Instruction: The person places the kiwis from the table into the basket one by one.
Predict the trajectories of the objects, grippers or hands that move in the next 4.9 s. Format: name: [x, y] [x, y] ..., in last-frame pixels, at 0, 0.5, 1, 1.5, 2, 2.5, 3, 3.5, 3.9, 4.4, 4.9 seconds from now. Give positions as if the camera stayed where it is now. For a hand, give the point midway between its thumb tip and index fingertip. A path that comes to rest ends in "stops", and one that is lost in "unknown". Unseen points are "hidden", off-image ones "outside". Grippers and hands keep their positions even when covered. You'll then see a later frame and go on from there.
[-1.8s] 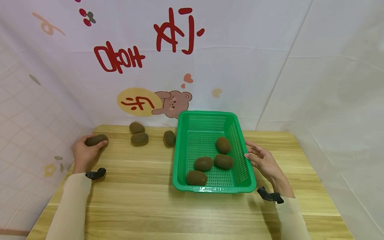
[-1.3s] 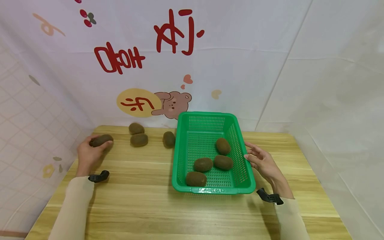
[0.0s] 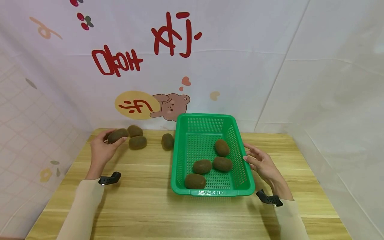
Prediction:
brown kiwi: [118, 135] [127, 132] [136, 133] [150, 134] [160, 134] [172, 137] [182, 140] [202, 150] stops
left hand: [120, 134] [129, 131] [139, 131] [151, 132] [164, 132] [176, 135] [187, 136] [183, 133] [173, 131] [160, 130] [147, 131]

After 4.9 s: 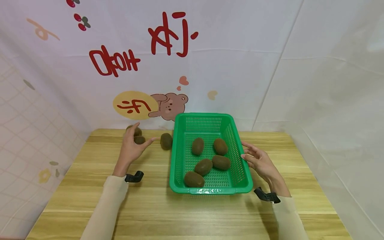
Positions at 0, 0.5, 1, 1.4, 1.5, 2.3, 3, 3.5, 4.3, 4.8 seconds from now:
brown kiwi: [138, 141] [138, 141] [137, 142] [136, 142] [136, 142] [140, 139] [148, 135] [157, 134] [171, 136] [180, 139]
left hand: [146, 131] [139, 136] [138, 141] [138, 141] [138, 141] [142, 138] [150, 134] [159, 133] [173, 136] [184, 140]

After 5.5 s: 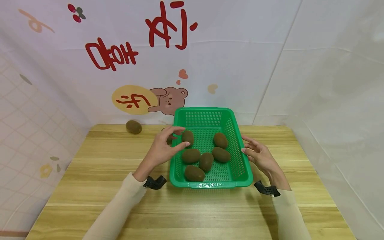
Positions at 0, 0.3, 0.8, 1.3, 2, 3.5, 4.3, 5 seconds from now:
brown kiwi: [169, 137] [169, 137] [169, 137] [169, 137] [169, 137] [163, 135] [163, 130] [167, 127]
left hand: [187, 137] [178, 130] [166, 125] [162, 127] [165, 133] [164, 134] [164, 130] [168, 126]

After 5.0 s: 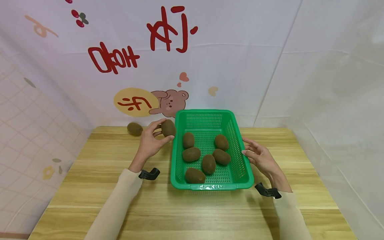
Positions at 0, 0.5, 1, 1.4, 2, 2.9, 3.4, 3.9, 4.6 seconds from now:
brown kiwi: [168, 129] [175, 129] [183, 130] [190, 128] [200, 131] stops
left hand: [169, 128] [177, 128] [185, 129] [191, 128] [203, 131] [197, 127] [187, 120] [174, 117] [157, 118]

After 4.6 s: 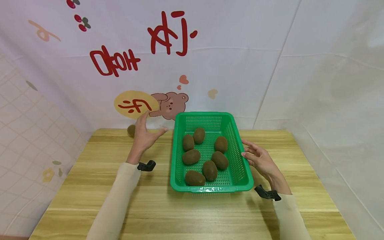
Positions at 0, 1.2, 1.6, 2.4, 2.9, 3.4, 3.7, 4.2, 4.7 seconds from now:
brown kiwi: [132, 131] [132, 131] [135, 130] [135, 131] [139, 133] [144, 129] [147, 128] [158, 124] [170, 122]
left hand: [157, 120] [136, 125] [135, 128] [135, 129] [138, 131] [144, 128] [148, 127] [159, 123] [174, 122]

